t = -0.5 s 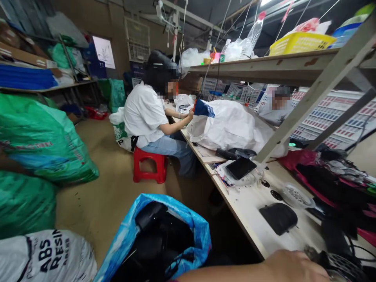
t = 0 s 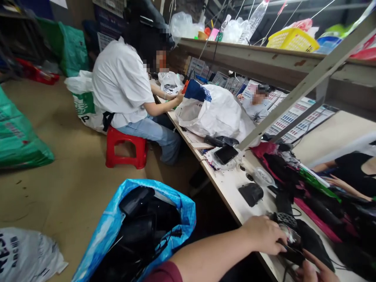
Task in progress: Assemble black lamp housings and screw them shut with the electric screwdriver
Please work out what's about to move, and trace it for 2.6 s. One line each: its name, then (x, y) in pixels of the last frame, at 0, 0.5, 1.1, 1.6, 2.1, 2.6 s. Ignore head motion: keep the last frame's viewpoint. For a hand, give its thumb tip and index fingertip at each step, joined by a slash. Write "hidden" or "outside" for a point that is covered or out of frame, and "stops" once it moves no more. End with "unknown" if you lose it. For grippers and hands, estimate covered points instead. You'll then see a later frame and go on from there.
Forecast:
left hand: (289, 253)/(285, 243) (292, 254)/(286, 244) (293, 252)/(285, 243) (292, 253)/(285, 243) (291, 252)/(287, 248) (280, 243)/(289, 247)

